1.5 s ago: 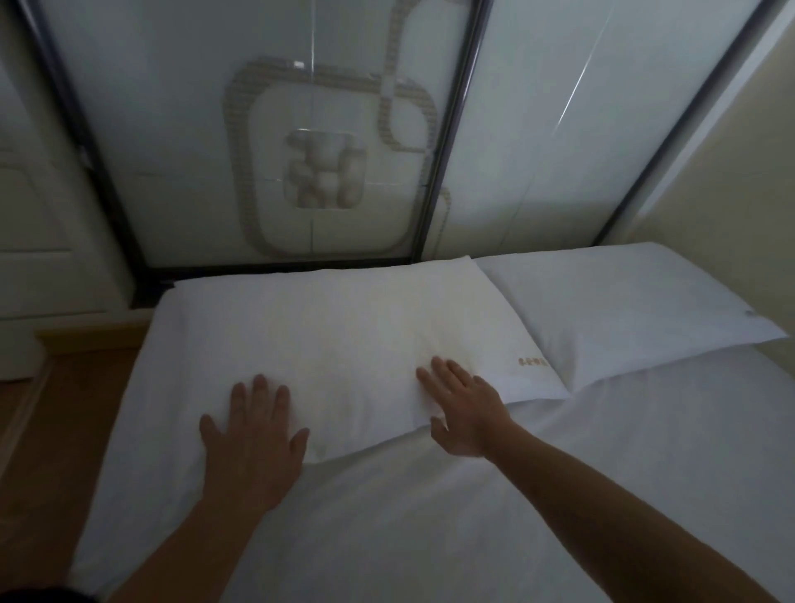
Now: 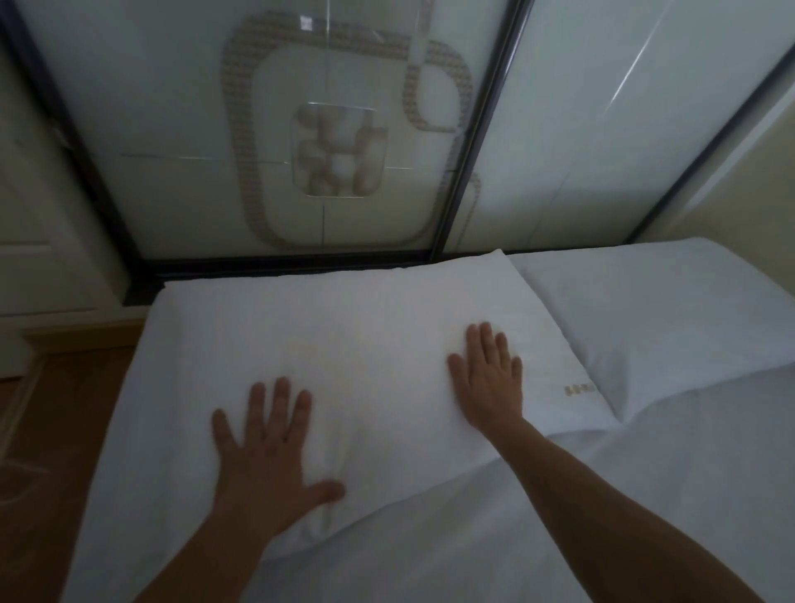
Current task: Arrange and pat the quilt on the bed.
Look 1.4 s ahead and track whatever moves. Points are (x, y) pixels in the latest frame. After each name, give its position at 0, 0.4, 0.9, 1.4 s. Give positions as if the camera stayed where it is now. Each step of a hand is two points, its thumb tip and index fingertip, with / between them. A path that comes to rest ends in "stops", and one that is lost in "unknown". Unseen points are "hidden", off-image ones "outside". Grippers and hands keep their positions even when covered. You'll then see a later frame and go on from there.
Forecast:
left hand: (345, 478)/(298, 390) (253, 372)/(238, 347) (223, 349)/(210, 327) (257, 344)/(243, 324)
right hand: (456, 354)/(475, 326) (318, 455)/(302, 407) (199, 440)/(194, 408) (442, 346)/(449, 309)

